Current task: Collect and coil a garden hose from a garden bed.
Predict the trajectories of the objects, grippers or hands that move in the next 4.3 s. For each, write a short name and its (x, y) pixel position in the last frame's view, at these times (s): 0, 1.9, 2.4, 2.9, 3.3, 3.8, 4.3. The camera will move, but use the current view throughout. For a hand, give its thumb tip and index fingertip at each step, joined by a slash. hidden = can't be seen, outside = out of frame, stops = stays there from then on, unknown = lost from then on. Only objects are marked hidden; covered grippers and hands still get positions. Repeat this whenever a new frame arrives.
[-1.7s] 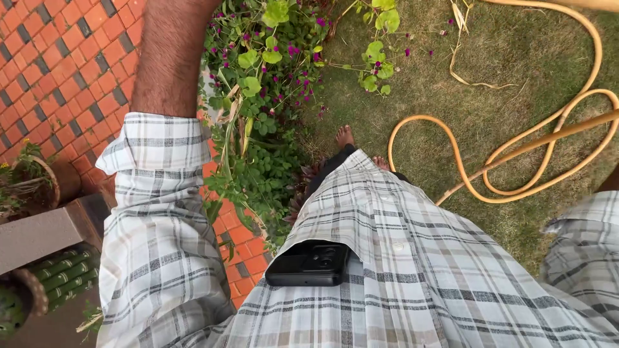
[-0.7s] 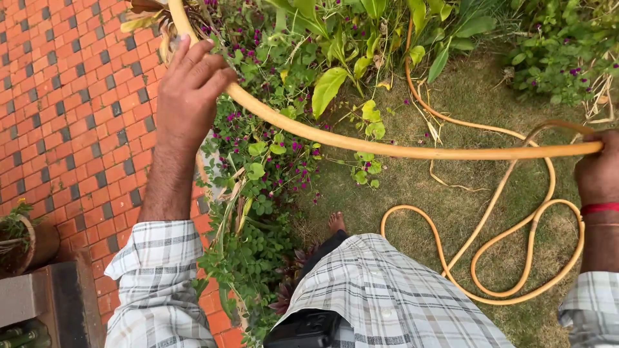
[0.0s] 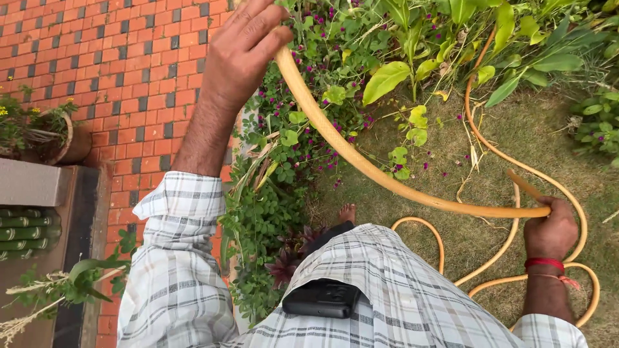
yellow-orange garden hose: (445, 206) (386, 144) (379, 104) (330, 80) (224, 46) outside (134, 2)
right hand: (540, 209)/(540, 206) (431, 118)/(434, 119) (413, 84)/(416, 84) (361, 96)/(364, 97) (272, 76)/(278, 79) (190, 55)/(197, 53) (185, 38)/(190, 37)

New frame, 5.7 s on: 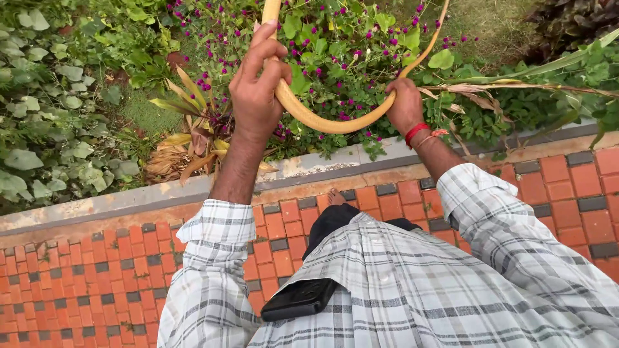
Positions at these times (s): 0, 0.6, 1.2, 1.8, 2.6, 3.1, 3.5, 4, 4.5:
yellow-orange garden hose: (348, 127) (396, 100) (338, 82) (349, 99) (284, 120) (287, 122) (262, 119) (207, 140) (206, 163)
left hand: (290, 65)/(285, 75) (393, 69)/(405, 74) (389, 121)/(373, 121) (344, 134)/(342, 135) (177, 89)/(176, 115) (51, 117)/(107, 127) (4, 135)/(49, 133) (17, 160)/(32, 155) (40, 166)/(53, 157)
right hand: (388, 99)/(390, 92) (328, 132)/(333, 120) (430, 92)/(406, 94) (371, 12)/(371, 8) (349, 94)/(331, 102) (369, 82)/(357, 87) (380, 60)/(374, 59) (342, 19)/(342, 22) (269, 25)/(272, 27)

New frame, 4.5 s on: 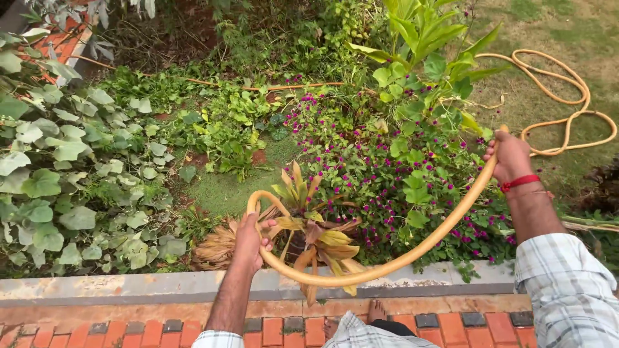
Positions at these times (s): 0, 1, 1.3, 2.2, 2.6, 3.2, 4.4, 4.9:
yellow-orange garden hose: (435, 237) (404, 195) (383, 203) (275, 214) (294, 212) (295, 214) (312, 211) (304, 218)
left hand: (252, 214)/(258, 208) (274, 177)/(282, 165) (251, 183)/(245, 165) (167, 201)/(163, 182) (207, 206)/(207, 188) (191, 205)/(189, 188) (193, 213)/(192, 196) (178, 222)/(177, 205)
right hand: (497, 132)/(495, 134) (398, 188)/(395, 191) (378, 200)/(374, 205) (265, 228)/(265, 229) (278, 233)/(279, 234) (281, 235)/(283, 233) (279, 241)/(282, 239) (274, 244)/(279, 241)

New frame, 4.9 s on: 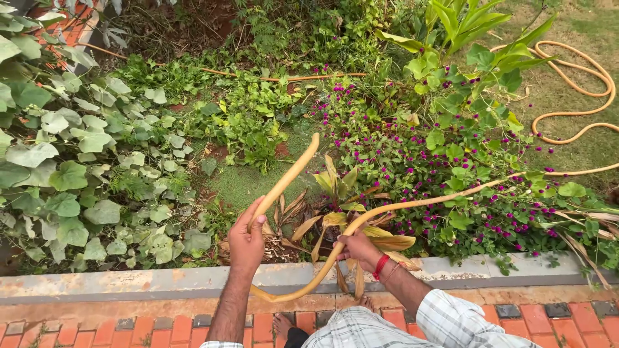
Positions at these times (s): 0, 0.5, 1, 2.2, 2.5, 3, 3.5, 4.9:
yellow-orange garden hose: (382, 210) (340, 226) (340, 224) (350, 219) (351, 218) (344, 220) (278, 257) (307, 253)
left hand: (261, 214)/(258, 196) (196, 214)/(193, 195) (174, 220)/(169, 202) (179, 214)/(188, 223) (190, 210)/(197, 224) (165, 220)/(176, 231) (112, 240)/(130, 245) (179, 213)/(191, 224)
right hand: (339, 236)/(341, 233) (323, 236)/(324, 237) (322, 236)/(322, 238) (319, 234)/(321, 237) (320, 234)/(322, 237) (319, 236)/(322, 239) (315, 230)/(317, 232) (334, 236)/(337, 236)

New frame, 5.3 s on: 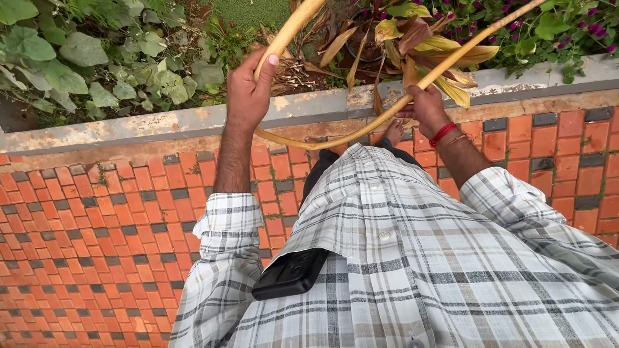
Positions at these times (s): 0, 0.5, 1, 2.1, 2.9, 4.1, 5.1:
yellow-orange garden hose: (392, 112) (398, 109) (401, 106) (447, 69) (456, 58) (399, 98) (446, 58)
left hand: (274, 57)/(275, 50) (319, 47)/(317, 42) (323, 42)/(322, 37) (318, 48)/(314, 41) (326, 54)/(322, 46) (327, 63)/(324, 53) (338, 65)/(332, 54)
right hand: (409, 86)/(409, 88) (411, 90)/(410, 91) (409, 87)/(409, 88) (405, 85)/(408, 85) (411, 79)/(411, 81) (411, 70)/(410, 72) (418, 67)/(416, 70)

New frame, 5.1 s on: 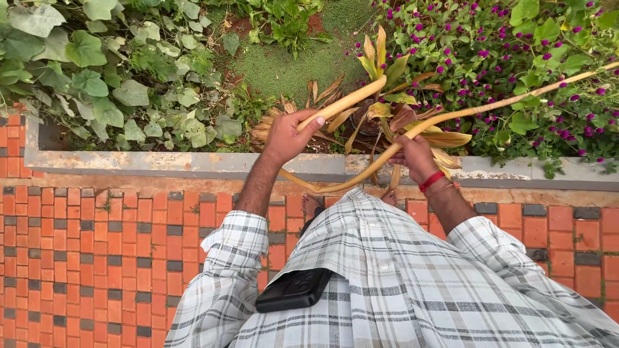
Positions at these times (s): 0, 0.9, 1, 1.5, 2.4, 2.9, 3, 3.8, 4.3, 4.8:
yellow-orange garden hose: (416, 130) (410, 145) (409, 149) (397, 154) (394, 132) (380, 107) (380, 115) (408, 107) (400, 113) (378, 126)
left hand: (323, 120)/(321, 113) (331, 116)/(329, 113) (329, 117)/(328, 112) (320, 123)/(321, 120) (299, 95)/(301, 84) (203, 105)/(211, 92) (196, 99)/(206, 88) (229, 92)/(241, 84) (236, 92)/(237, 77) (213, 96)/(211, 104)
right hand: (398, 136)/(396, 139) (414, 130)/(415, 132) (418, 129)/(418, 131) (410, 129)/(411, 133) (413, 104)/(400, 117) (402, 95)/(391, 103) (408, 98)/(398, 102) (441, 78)/(427, 83) (440, 68)/(427, 76) (433, 64)/(422, 70)

